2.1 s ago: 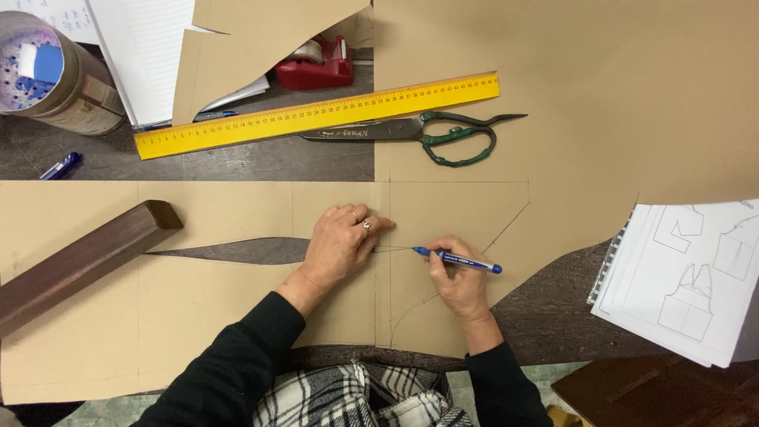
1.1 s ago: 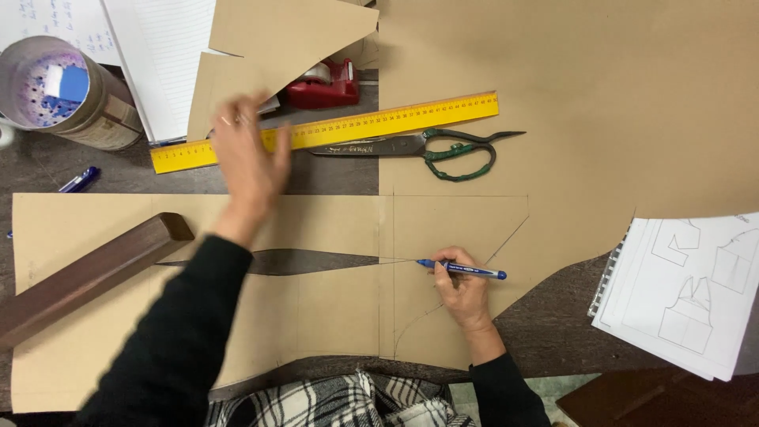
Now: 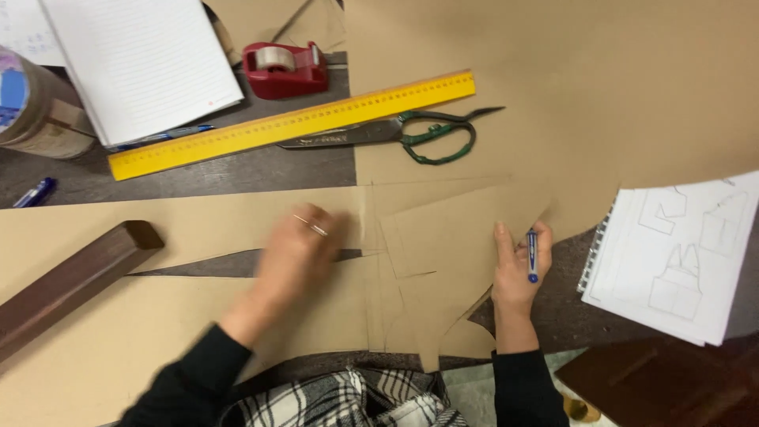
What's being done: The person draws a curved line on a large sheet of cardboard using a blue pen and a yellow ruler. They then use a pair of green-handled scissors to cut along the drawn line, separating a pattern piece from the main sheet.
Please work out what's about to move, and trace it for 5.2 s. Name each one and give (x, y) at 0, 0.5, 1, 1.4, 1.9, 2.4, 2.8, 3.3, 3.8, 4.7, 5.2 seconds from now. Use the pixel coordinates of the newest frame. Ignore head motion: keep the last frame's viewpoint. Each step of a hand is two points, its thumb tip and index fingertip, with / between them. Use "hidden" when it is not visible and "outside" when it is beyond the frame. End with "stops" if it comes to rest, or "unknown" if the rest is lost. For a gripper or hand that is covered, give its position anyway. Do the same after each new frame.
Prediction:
blue and silver pen: (533, 254) (546, 251) (547, 246) (512, 235) (504, 240) (498, 240) stops
small cardboard pattern piece: (446, 255) (469, 243) (473, 240) (434, 234) (426, 235) (421, 235) stops
left hand: (328, 244)/(338, 228) (352, 234)/(359, 221) (382, 284)/(394, 273) (358, 266)/(366, 244) (381, 281)/(375, 235) (378, 279)/(374, 237) (374, 274)/(374, 235) stops
right hand: (504, 232)/(524, 225) (530, 228)/(550, 226) (531, 223)/(552, 224) (493, 215)/(511, 213) (479, 219)/(499, 219) (473, 219)/(490, 222) stops

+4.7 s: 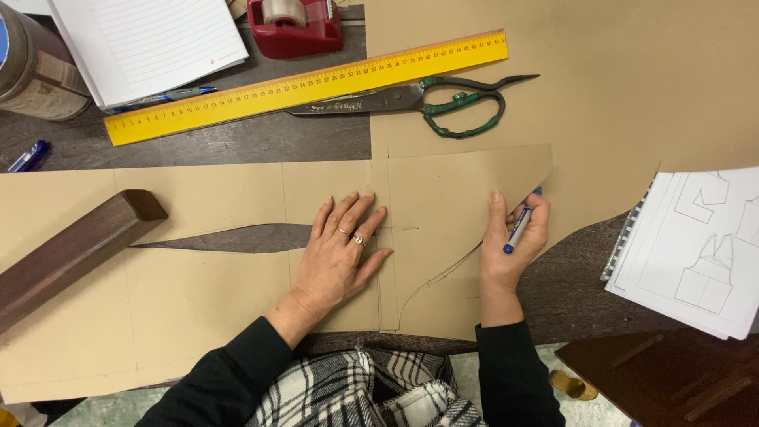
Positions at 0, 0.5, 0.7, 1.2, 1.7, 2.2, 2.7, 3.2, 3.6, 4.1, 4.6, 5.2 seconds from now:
blue and silver pen: (522, 222) (521, 222) (520, 222) (521, 224) (534, 250) (470, 256) (465, 253) (457, 254) (455, 262) (454, 261) (518, 265) (468, 259)
small cardboard pattern piece: (435, 216) (435, 216) (434, 216) (436, 217) (434, 216) (434, 216) (434, 216) (434, 216) (436, 214) (442, 217) (450, 183) (381, 14)
left hand: (391, 251)/(386, 210) (391, 251)/(388, 212) (390, 251)/(387, 211) (391, 252)/(388, 212) (391, 253)/(390, 212) (391, 253)/(390, 212) (392, 253)/(391, 212) (394, 206)/(386, 164) (405, 186)/(398, 160) (434, 177)/(427, 173) (418, 143)/(415, 133) (305, 16)/outside
right hand: (497, 197)/(511, 202) (496, 197)/(509, 203) (496, 198)/(510, 203) (497, 199)/(511, 204) (526, 227)/(527, 206) (441, 244)/(438, 234) (437, 241)/(435, 234) (433, 240)/(430, 234) (433, 246)/(429, 239) (432, 245)/(428, 237) (491, 238)/(493, 227) (442, 245)/(441, 237)

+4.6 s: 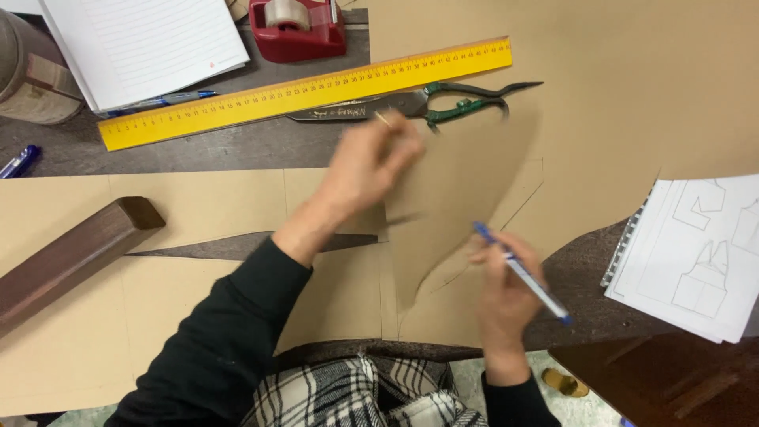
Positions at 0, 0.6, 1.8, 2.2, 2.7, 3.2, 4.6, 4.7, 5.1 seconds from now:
blue and silver pen: (521, 272) (469, 264) (468, 259) (480, 256) (497, 256) (490, 259) (487, 241) (484, 240) (471, 235)
small cardboard pattern piece: (453, 190) (387, 20) (376, 26) stops
yellow ruler: (308, 95) (308, 95) (308, 95) (310, 96) (287, 89) (277, 279) (221, 292) stops
left hand: (421, 149)/(417, 139) (308, 20)/(298, 0) (350, 155)/(361, 141) (324, 112)/(332, 69) (282, 87)/(284, 79) (306, 276)/(320, 263) (295, 288)/(313, 259) stops
right hand: (494, 245)/(495, 233) (443, 251)/(442, 242) (442, 247)/(439, 243) (453, 245)/(452, 239) (474, 241)/(472, 233) (470, 243)/(472, 231) (455, 235)/(456, 230) (455, 234)/(454, 232) (446, 230)/(443, 230)

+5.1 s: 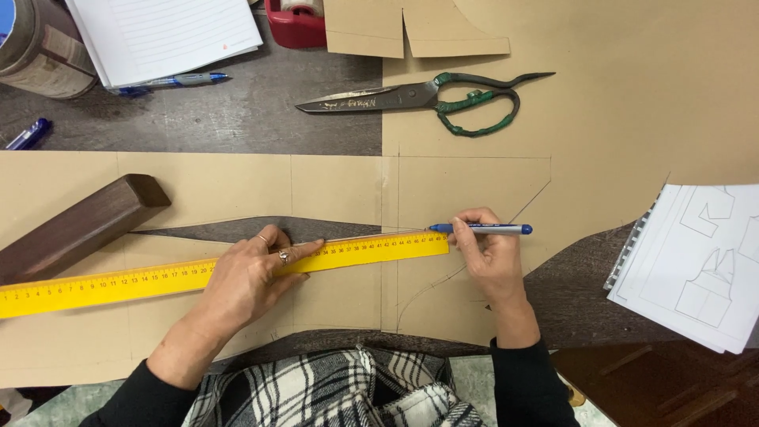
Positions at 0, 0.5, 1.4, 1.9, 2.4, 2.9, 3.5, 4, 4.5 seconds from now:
blue and silver pen: (480, 229) (479, 227) (473, 218) (472, 218) (460, 223) (462, 225) (449, 229) (442, 230) (497, 231)
yellow ruler: (225, 273) (225, 271) (225, 270) (225, 271) (225, 270) (224, 270) (223, 269) (223, 268) (195, 247)
left hand: (300, 274)/(319, 247) (299, 274)/(319, 245) (300, 274)/(318, 245) (298, 274)/(318, 245) (300, 274)/(319, 246) (299, 273)/(318, 245) (299, 272)/(319, 243) (299, 273)/(319, 244) (281, 263)/(297, 235)
right hand: (455, 223)/(451, 223) (455, 220)/(450, 224) (446, 218)/(443, 223) (446, 217)/(443, 224) (432, 223)/(429, 226) (437, 222)/(434, 226) (422, 226)/(419, 230) (415, 227)/(414, 231) (472, 219)/(467, 222)

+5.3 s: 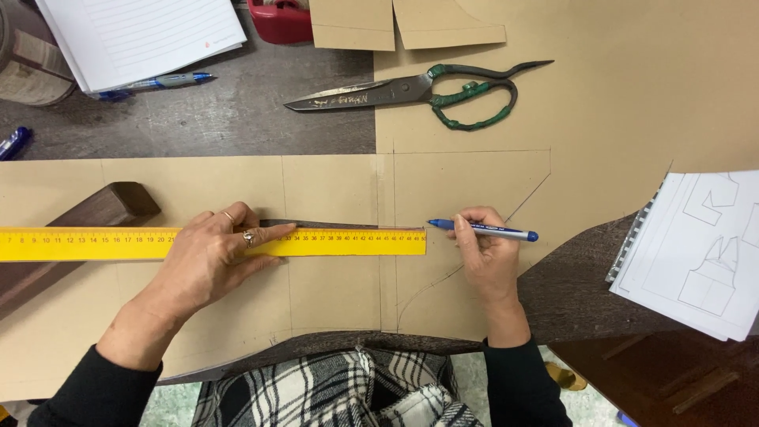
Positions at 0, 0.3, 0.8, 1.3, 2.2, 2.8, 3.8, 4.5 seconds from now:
blue and silver pen: (483, 230) (480, 230) (477, 229) (476, 229) (474, 232) (466, 230) (461, 217) (494, 237)
yellow ruler: (184, 243) (184, 239) (185, 240) (186, 241) (186, 240) (185, 241) (181, 242) (135, 112)
left hand: (276, 260)/(289, 232) (276, 258)/(289, 229) (277, 257)/(290, 229) (276, 257)/(289, 229) (276, 257)/(290, 230) (276, 258)/(290, 229) (273, 260)/(288, 231) (178, 122)/(169, 76)
right hand: (457, 216)/(454, 218) (455, 219)/(451, 223) (452, 218)/(448, 222) (450, 218)/(448, 223) (448, 221)/(445, 229) (440, 220)/(437, 228) (435, 215)/(432, 219) (472, 222)/(475, 206)

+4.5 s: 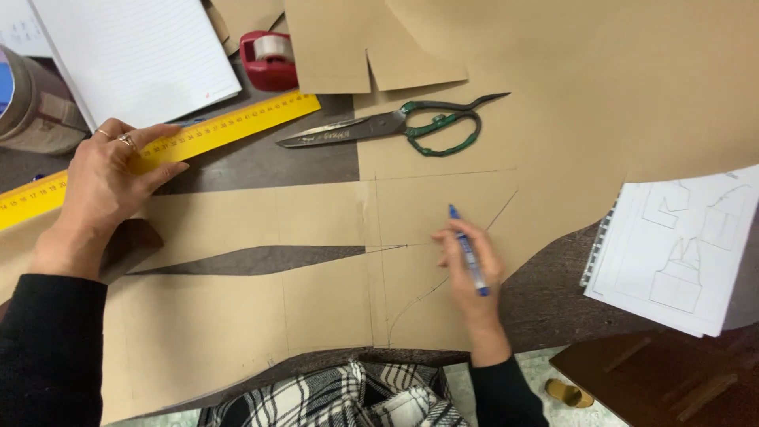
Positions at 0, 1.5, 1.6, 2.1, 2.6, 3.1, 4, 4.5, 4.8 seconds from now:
blue and silver pen: (468, 251) (248, 138) (247, 140) (237, 142) stops
green-handled scissors: (397, 122) (399, 120) (398, 123) (443, 187) (495, 300) (499, 370) outside outside outside
left hand: (179, 165)/(172, 126) (236, 155)/(220, 123) (236, 169)/(221, 134) (252, 278)/(247, 252) (254, 279)/(249, 255) (252, 278)/(250, 256) (367, 295)/(382, 292) stops
right hand: (447, 239)/(449, 224) (452, 126)/(424, 99) (451, 128)/(421, 100) (493, 208)/(479, 172) (488, 332)/(495, 297) (482, 375)/(483, 384) outside outside outside

